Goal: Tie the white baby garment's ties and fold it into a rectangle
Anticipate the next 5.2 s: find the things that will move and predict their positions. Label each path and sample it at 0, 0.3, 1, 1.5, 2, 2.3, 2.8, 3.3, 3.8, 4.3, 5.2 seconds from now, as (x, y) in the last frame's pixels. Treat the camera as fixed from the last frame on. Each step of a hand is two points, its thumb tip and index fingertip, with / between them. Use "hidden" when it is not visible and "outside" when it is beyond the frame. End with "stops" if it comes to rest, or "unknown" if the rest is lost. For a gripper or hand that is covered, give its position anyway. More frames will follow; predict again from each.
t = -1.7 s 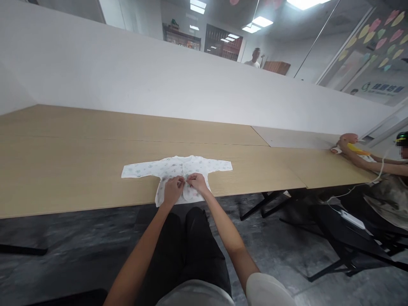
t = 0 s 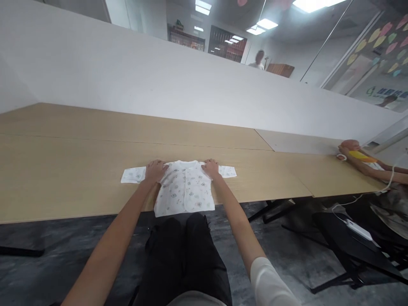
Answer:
white patterned baby garment: (185, 184) (184, 184) (185, 140) (183, 180) stops
left hand: (168, 165)/(166, 165) (166, 163)/(163, 163) (153, 140)/(150, 138) (133, 198)/(139, 195) (123, 189)/(112, 190) (136, 183)/(127, 177) (186, 193)/(188, 184) (190, 191)/(190, 181) (195, 192)/(191, 181) (190, 184)/(192, 181) (182, 175)/(183, 171)
right hand: (203, 165)/(205, 164) (204, 164)/(208, 166) (218, 144)/(219, 146) (225, 189)/(219, 188) (234, 181)/(239, 181) (235, 182)/(239, 183) (235, 182)/(238, 183) (235, 182)/(236, 183) (235, 182)/(235, 184) (231, 177)/(231, 180) (181, 190)/(180, 185)

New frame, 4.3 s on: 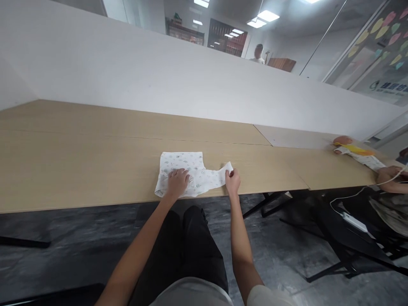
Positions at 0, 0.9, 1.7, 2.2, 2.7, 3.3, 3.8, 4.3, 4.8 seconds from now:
white patterned baby garment: (182, 173) (183, 173) (182, 174) (182, 174) (182, 174) (185, 182) (184, 173) stops
left hand: (188, 177)/(189, 175) (180, 169)/(180, 165) (174, 178)/(176, 178) (173, 186)/(175, 185) (159, 189)/(169, 185) (162, 205)/(171, 198) (168, 177)/(168, 174) (169, 165)/(165, 160) (167, 168)/(162, 160)
right hand: (228, 171)/(228, 174) (179, 183)/(178, 178) (195, 184)/(194, 179) (199, 182)/(197, 176) (204, 180)/(198, 177) (211, 200)/(204, 198) (208, 175)/(206, 175) (205, 163)/(205, 164) (207, 164)/(207, 162)

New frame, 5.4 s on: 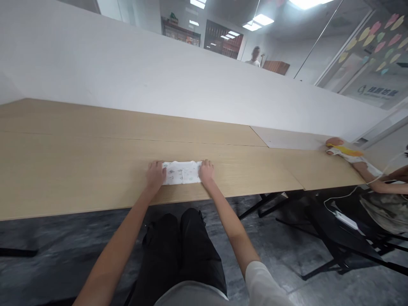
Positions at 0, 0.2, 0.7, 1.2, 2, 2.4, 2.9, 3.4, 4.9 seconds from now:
white patterned baby garment: (182, 173) (183, 172) (182, 172) (183, 172) (183, 173) (183, 166) (180, 155) (185, 180) (185, 179)
left hand: (166, 168)/(165, 163) (174, 173)/(175, 167) (177, 181)/(180, 179) (180, 183)/(181, 181) (165, 168)/(163, 167) (164, 158)/(163, 158) (139, 123)/(131, 120) (170, 153)/(165, 152) (184, 164)/(185, 167)
right hand: (202, 166)/(200, 164) (195, 170)/(195, 166) (192, 177)/(190, 177) (189, 184)/(187, 181) (203, 165)/(201, 164) (205, 156)/(204, 156) (224, 126)/(223, 128) (204, 152)/(205, 153) (189, 165)/(185, 163)

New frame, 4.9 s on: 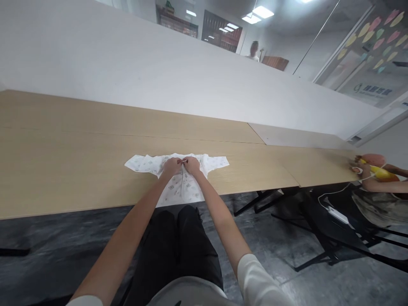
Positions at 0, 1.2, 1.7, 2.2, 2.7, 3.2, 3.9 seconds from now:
left hand: (180, 162)/(182, 164) (181, 162)/(184, 162) (179, 166)/(179, 167) (181, 172)/(181, 172) stops
right hand: (185, 162)/(182, 161) (186, 162)/(183, 160) (187, 168)/(184, 169) (187, 172)/(184, 171) (186, 171)/(184, 171) (185, 170)/(183, 170) (190, 172)/(187, 172)

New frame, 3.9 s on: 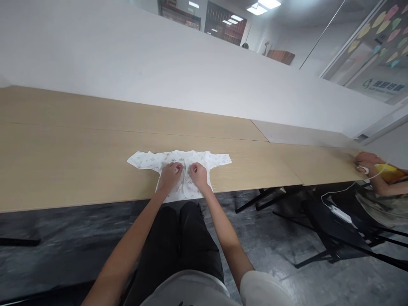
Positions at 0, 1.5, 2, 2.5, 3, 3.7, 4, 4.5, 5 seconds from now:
left hand: (182, 168)/(182, 168) (184, 179)/(186, 178) (185, 179)/(185, 179) (179, 163)/(183, 163) (184, 159)/(185, 159) (186, 157)/(186, 159) (185, 158)/(186, 159) (184, 158)/(185, 160) (183, 161)/(185, 158)
right hand: (192, 169)/(189, 169) (188, 179)/(186, 177) (193, 176)/(191, 175) (184, 159)/(184, 158) (195, 158)/(192, 155) (189, 157)/(187, 158) (188, 159)/(187, 157) (188, 160)/(188, 159) (188, 159)/(184, 161)

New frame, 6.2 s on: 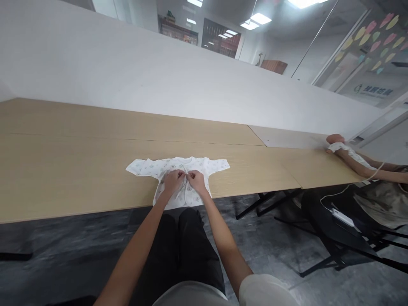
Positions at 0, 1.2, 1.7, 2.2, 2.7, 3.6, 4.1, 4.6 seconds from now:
left hand: (183, 174)/(184, 176) (183, 173)/(185, 175) (182, 173)/(183, 174) (182, 175)/(182, 170) (182, 174)/(183, 171) (180, 174)/(181, 173) (180, 182)/(184, 181) (184, 187)/(187, 185)

